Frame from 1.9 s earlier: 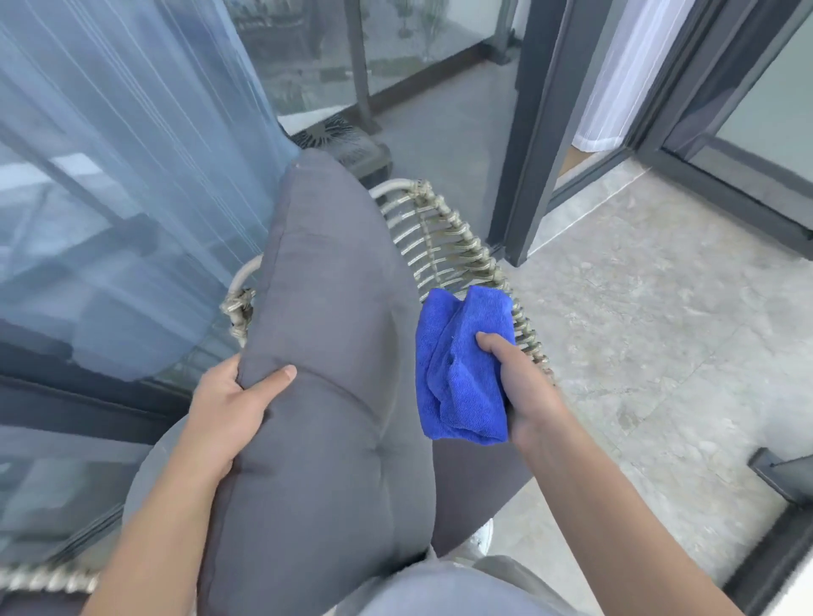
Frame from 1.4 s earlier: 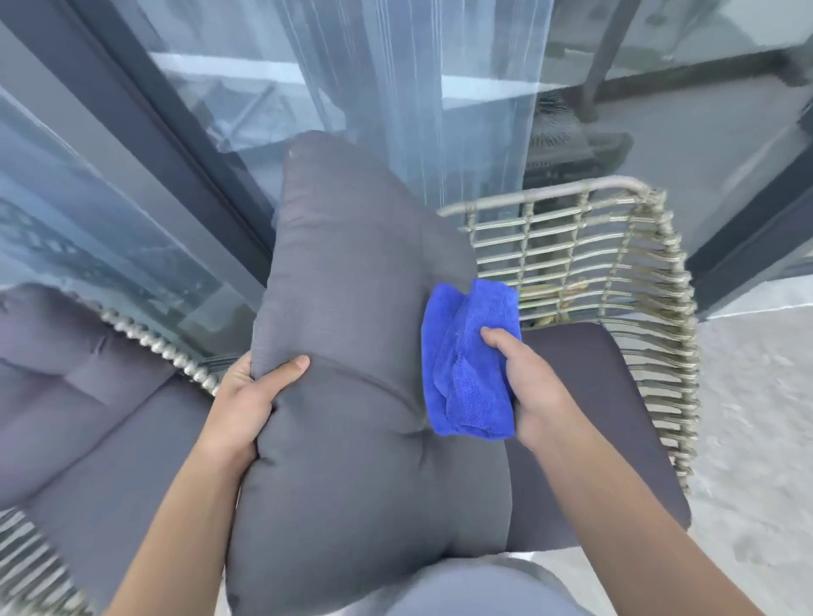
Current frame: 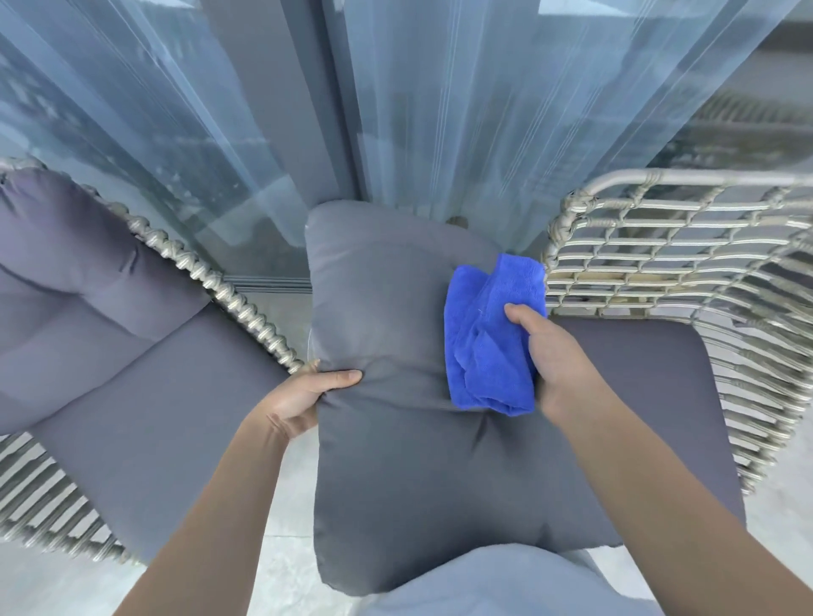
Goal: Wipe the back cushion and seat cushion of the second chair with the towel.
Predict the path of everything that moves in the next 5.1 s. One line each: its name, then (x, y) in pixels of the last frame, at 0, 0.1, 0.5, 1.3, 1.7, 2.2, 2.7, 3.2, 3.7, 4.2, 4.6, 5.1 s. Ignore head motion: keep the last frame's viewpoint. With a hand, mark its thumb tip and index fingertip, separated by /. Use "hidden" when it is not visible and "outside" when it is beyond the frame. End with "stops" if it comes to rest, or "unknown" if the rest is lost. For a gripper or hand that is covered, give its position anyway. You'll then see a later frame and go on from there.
blue towel: (490, 335) (485, 338) (465, 351) (495, 363) (613, 383) (687, 355) (574, 326) (543, 338) (580, 328) (551, 328) (543, 340) (544, 366)
gray tufted back cushion: (426, 400) (417, 393) (405, 391) (433, 323) stops
left hand: (369, 387)/(377, 371) (353, 383)/(357, 374) (317, 393)/(317, 402) (354, 358)/(363, 360) (485, 326)/(488, 329) (568, 301)/(538, 263) (541, 285)/(528, 292) (542, 282)/(526, 289) (545, 281)/(529, 287) (542, 280)/(525, 285) stops
right hand: (501, 307)/(490, 315) (493, 312)/(483, 317) (469, 324)/(462, 328) (504, 336)/(494, 341) (632, 366)/(616, 363) (684, 351)/(682, 374) (574, 331)/(577, 334) (530, 356)/(546, 324) (583, 343)/(581, 323) (534, 341)/(538, 317) (529, 359)/(526, 333) (542, 407)/(532, 376)

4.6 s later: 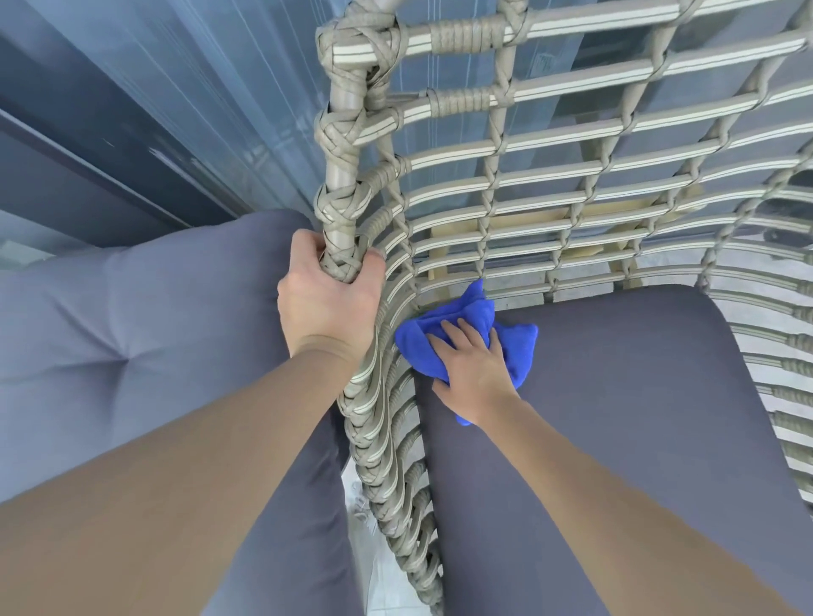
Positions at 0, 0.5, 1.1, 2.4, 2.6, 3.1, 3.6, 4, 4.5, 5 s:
blue towel: (457, 340) (464, 381) (467, 374) outside outside outside (795, 347) (697, 313) (729, 400) (808, 579)
left hand: (372, 243)/(339, 260) (369, 243)/(339, 259) (365, 245)/(335, 261) (638, 615)/(667, 531) (632, 607)/(665, 528) (610, 514)/(627, 426) (597, 457)/(637, 381) (589, 445)/(630, 373) (591, 446)/(629, 371) (596, 450)/(633, 373)
right hand: (435, 375)/(429, 332) (466, 451)/(445, 401) (467, 439)/(451, 399) outside outside outside (772, 382)/(807, 348) (672, 318)/(698, 280) (709, 418)/(752, 376) (775, 590)/outside

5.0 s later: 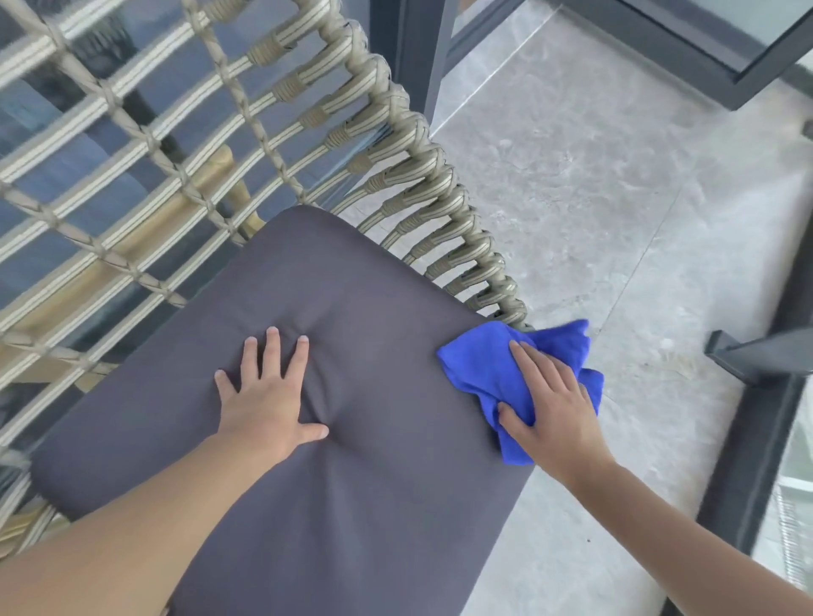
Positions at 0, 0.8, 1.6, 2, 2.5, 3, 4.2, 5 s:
blue towel: (514, 375) (248, 232) (288, 298) (377, 365) (508, 469) (266, 319) (347, 372) (427, 441)
left hand: (330, 422)/(300, 331) (334, 423)/(307, 333) (299, 460)/(245, 381) (300, 461)/(245, 381) (288, 477)/(246, 388) (214, 466)/(153, 384) (215, 468)/(147, 385) (235, 470)/(170, 385)
right hand: (503, 406)/(511, 349) (267, 250)/(262, 202) (287, 327)/(279, 285) (378, 401)/(376, 358) (519, 507)/(504, 469) (307, 341)/(287, 308) (338, 417)/(336, 362) (444, 471)/(423, 413)

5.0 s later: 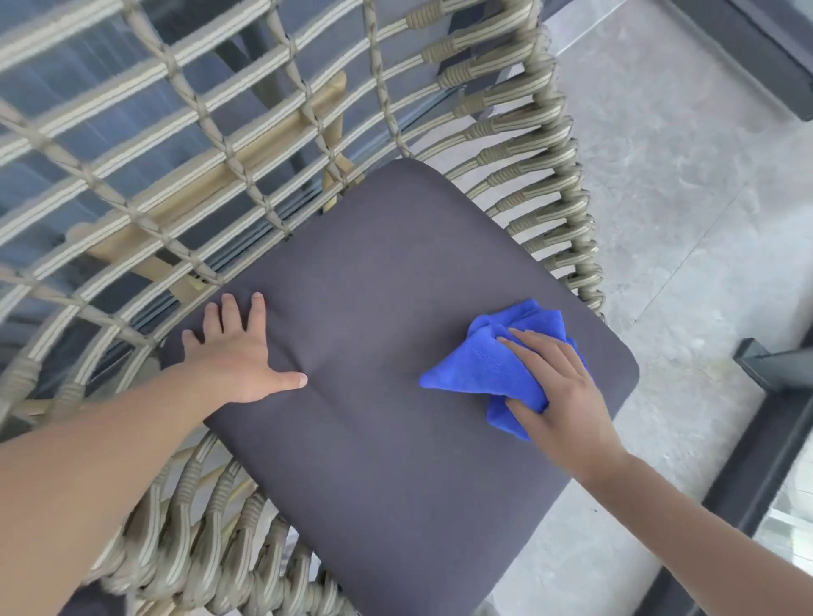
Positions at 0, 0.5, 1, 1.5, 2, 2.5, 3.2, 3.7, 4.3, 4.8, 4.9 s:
blue towel: (503, 363) (297, 246) (341, 294) (481, 411) (513, 441) (282, 267) (353, 337) (488, 448) (377, 367) (242, 286) (237, 286)
left hand: (309, 375)/(253, 290) (298, 374)/(243, 290) (295, 372)/(236, 288) (299, 374)/(238, 288) (308, 377)/(246, 293) (256, 387)/(193, 311) (253, 388)/(187, 315) (254, 390)/(190, 315) (262, 392)/(198, 327) (171, 368)/(131, 316) (159, 349)/(139, 321)
right hand: (518, 390)/(500, 339) (268, 281)/(264, 235) (328, 355)/(314, 303) (469, 474)/(458, 410) (534, 472)/(507, 426) (278, 291)/(271, 250) (337, 394)/(326, 344) (479, 504)/(461, 441) (384, 408)/(359, 356) (190, 341)/(175, 294) (186, 350)/(167, 302)

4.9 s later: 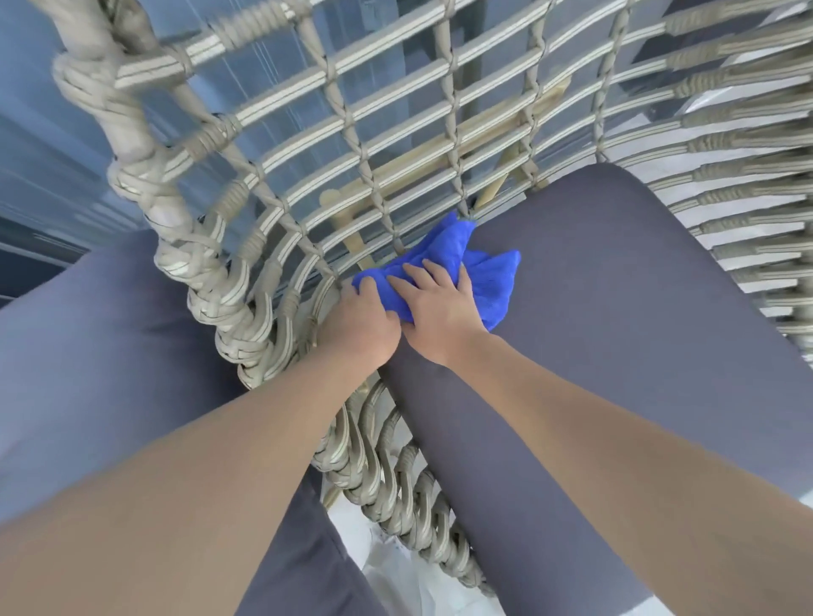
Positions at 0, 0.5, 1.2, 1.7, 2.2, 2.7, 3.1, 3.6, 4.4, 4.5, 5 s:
blue towel: (447, 269) (473, 337) (549, 515) (703, 541) (756, 504) (757, 493) (773, 438) (547, 325) outside outside outside
left hand: (383, 309)/(367, 282) (429, 336)/(416, 318) (493, 408)/(469, 374) (522, 434)/(510, 380) (555, 421)/(544, 341) (547, 395)/(536, 322) (572, 329)/(535, 286) (404, 85)/(400, 107) outside outside outside
right hand: (397, 315)/(389, 271) (427, 405)/(409, 359) (537, 587)/(506, 529) (703, 586)/(690, 525) (748, 504)/(762, 507) (756, 499)/(754, 497) (766, 442)/(760, 438) (565, 296)/(533, 299) outside outside outside

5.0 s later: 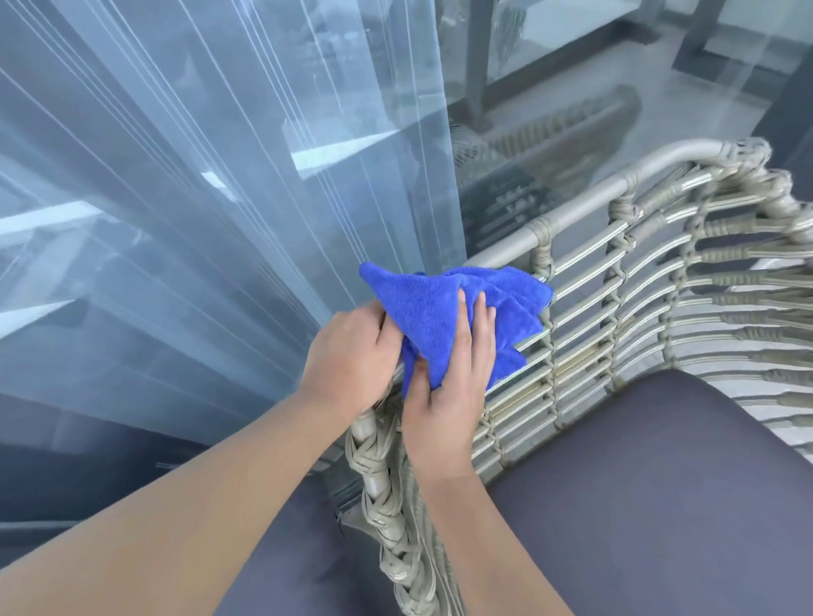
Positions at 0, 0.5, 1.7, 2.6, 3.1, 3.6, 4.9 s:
blue towel: (455, 318) (520, 455) (459, 392) (563, 430) (536, 432) (533, 419) (564, 324)
right hand: (426, 352)/(466, 294) (514, 462)/(519, 444) (449, 379)/(459, 352) (564, 427)/(563, 414) (543, 406)/(538, 419) (544, 397)/(525, 402) (592, 310)/(559, 298)

